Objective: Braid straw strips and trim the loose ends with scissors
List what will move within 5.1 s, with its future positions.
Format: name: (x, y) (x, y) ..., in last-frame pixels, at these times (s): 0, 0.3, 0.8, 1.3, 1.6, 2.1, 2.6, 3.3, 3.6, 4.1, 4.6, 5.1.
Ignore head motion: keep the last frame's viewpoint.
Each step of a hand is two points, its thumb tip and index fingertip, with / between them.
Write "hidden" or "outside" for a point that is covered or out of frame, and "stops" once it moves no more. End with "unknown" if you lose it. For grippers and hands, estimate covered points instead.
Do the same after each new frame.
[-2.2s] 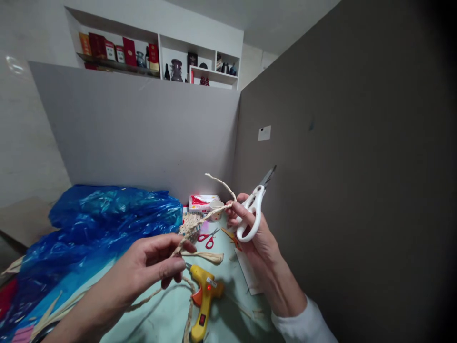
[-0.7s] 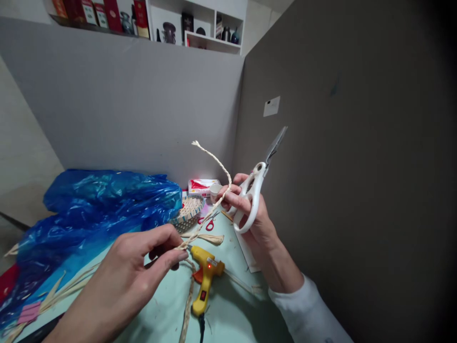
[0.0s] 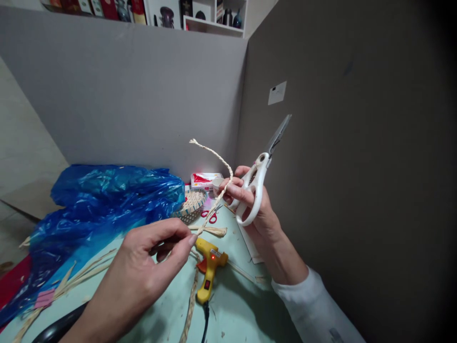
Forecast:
white-handled scissors: (261, 169) (260, 168) (263, 167) (266, 170) (277, 170) (269, 169) (219, 186) (214, 218) (214, 218) (209, 220) stops
braided straw cord: (201, 230) (198, 225) (199, 227) (195, 228) (192, 227) (200, 229) (187, 214) (155, 206) (149, 208) (147, 210) (147, 212) (148, 219)
left hand: (196, 234)/(189, 257) (193, 230)/(187, 252) (192, 229)/(193, 250) (193, 222)/(197, 232) (194, 231)/(197, 229) (197, 234)/(195, 255) (183, 219)/(183, 230) (154, 208)/(155, 208) (148, 209)/(146, 208) (149, 215)/(145, 217) (146, 216)/(144, 221) (150, 219)/(150, 227)
right hand: (227, 184)/(240, 174) (227, 185)/(241, 174) (230, 183)/(242, 174) (232, 181)/(243, 172) (235, 179)/(254, 171) (226, 180)/(246, 173) (201, 200)/(212, 189) (235, 234)/(208, 214) (236, 233)/(207, 213) (242, 237)/(198, 210) (235, 238)/(196, 215) (222, 234)/(201, 225)

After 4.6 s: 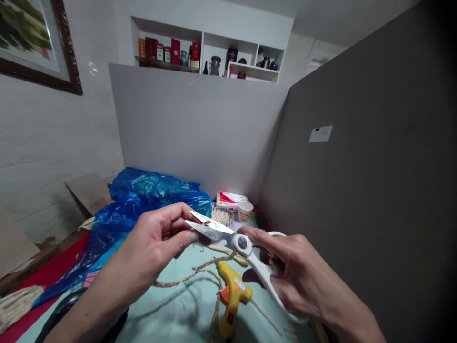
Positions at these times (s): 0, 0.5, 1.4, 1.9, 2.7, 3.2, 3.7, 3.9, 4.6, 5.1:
white-handled scissors: (246, 247) (247, 246) (241, 246) (222, 230) (236, 220) (273, 204) (246, 239) (242, 240) (239, 242) (235, 237)
braided straw cord: (204, 225) (205, 232) (199, 222) (177, 208) (199, 222) (210, 229) (181, 223) (176, 224) (173, 229) (171, 225)
left hand: (205, 229)/(201, 232) (208, 232)/(204, 240) (201, 228)/(198, 231) (178, 214)/(182, 215) (193, 218)/(200, 221) (203, 227)/(205, 238) (190, 223)/(193, 228) (183, 225)/(191, 227) (180, 231)/(187, 233) (189, 226)/(188, 232)
right hand: (273, 272)/(235, 237) (260, 264)/(238, 248) (235, 275)/(227, 240) (216, 256)/(209, 224) (211, 252)/(214, 218) (233, 225)/(243, 206) (253, 260)/(242, 242) (262, 259)/(238, 246) (272, 262)/(233, 242) (248, 249)/(228, 237)

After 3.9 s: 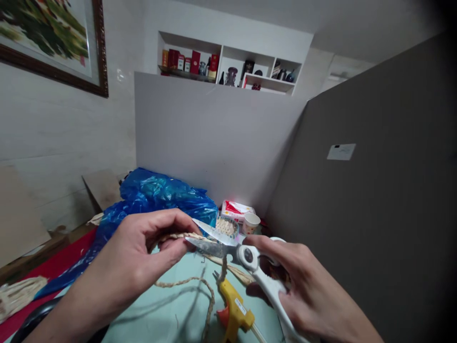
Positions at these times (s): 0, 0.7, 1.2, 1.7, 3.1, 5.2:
white-handled scissors: (251, 259) (247, 261) (243, 255) (245, 256) (241, 260) (250, 271)
braided straw cord: (184, 235) (181, 240) (179, 236) (181, 235) (172, 239) (189, 243)
left hand: (192, 237)/(199, 240) (188, 243)/(194, 246) (197, 239)/(195, 245) (196, 238)/(193, 240) (196, 247)/(196, 246) (173, 234)/(185, 229)
right hand: (272, 285)/(246, 265) (282, 289)/(241, 260) (256, 270)/(235, 253) (268, 276)/(236, 240) (262, 282)/(231, 242) (251, 293)/(241, 283)

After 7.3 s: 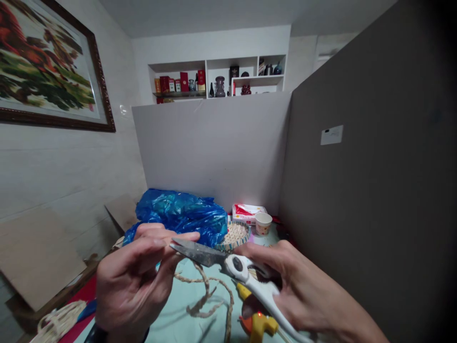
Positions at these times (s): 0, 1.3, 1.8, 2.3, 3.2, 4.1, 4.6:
white-handled scissors: (241, 271) (235, 263) (244, 237) (263, 225) (276, 216) (239, 239) (240, 238)
braided straw cord: hidden (193, 259) (210, 247) (217, 243) (215, 228) (200, 221) (208, 223)
right hand: (243, 304)/(249, 290) (229, 300)/(237, 282) (224, 289)/(230, 247) (227, 256)/(245, 231) (243, 231)/(251, 216) (252, 256)/(233, 230) (254, 252)/(236, 228)

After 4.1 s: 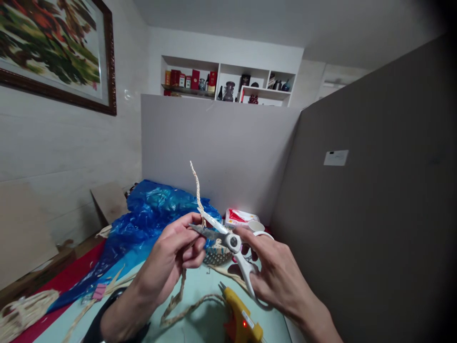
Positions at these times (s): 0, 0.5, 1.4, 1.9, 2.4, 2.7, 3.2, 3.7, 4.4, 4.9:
white-handled scissors: (236, 245) (237, 244) (252, 238) (264, 226) (281, 223) (266, 229) (259, 235) (234, 245) (232, 248) (237, 248)
braided straw cord: (203, 222) (211, 225) (208, 223) (231, 250) (238, 252) (234, 250) (224, 245) (205, 223) (202, 218) (208, 224)
left hand: (208, 227)/(207, 227) (213, 231)/(211, 240) (210, 225)/(213, 236) (233, 251)/(230, 272) (237, 255)/(232, 273) (236, 252)/(233, 261) (226, 241)/(221, 245) (211, 229)/(205, 226) (207, 233)/(203, 229) (212, 231)/(212, 231)
right hand: (247, 264)/(231, 235) (249, 260)/(235, 233) (236, 258)/(237, 234) (236, 248)/(242, 223) (245, 246)/(256, 219) (236, 251)/(243, 226) (236, 252)/(243, 230) (248, 268)/(234, 235) (256, 269)/(235, 234) (256, 262)/(238, 232)

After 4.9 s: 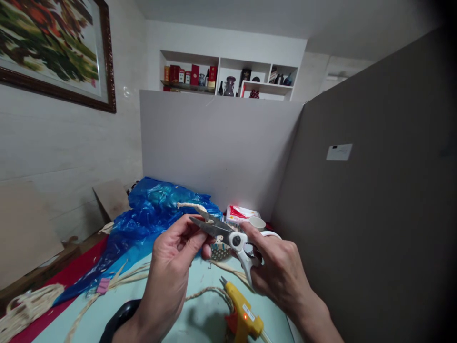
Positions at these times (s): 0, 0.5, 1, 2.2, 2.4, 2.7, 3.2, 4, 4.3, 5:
white-handled scissors: (238, 243) (245, 236) (281, 221) (309, 219) (289, 223) (294, 222) (271, 229) (232, 251) (230, 251) (225, 256)
braided straw cord: (208, 219) (210, 223) (242, 254) (237, 250) (236, 246) (232, 245) (220, 244) (201, 219) (209, 224) (204, 224)
left hand: (212, 227)/(213, 227) (213, 227)/(214, 227) (242, 253)/(241, 271) (239, 253)/(231, 267) (235, 250)/(231, 258) (232, 248)/(229, 260) (225, 237)/(226, 245) (199, 224)/(203, 223) (208, 231)/(215, 233) (203, 225)/(207, 227)
right hand: (257, 257)/(239, 228) (235, 249)/(234, 238) (249, 235)/(258, 213) (259, 232)/(274, 201) (247, 238)/(260, 210) (245, 240)/(258, 211) (243, 248)/(247, 225) (217, 291)/(225, 260) (211, 291)/(218, 256) (201, 298)/(216, 268)

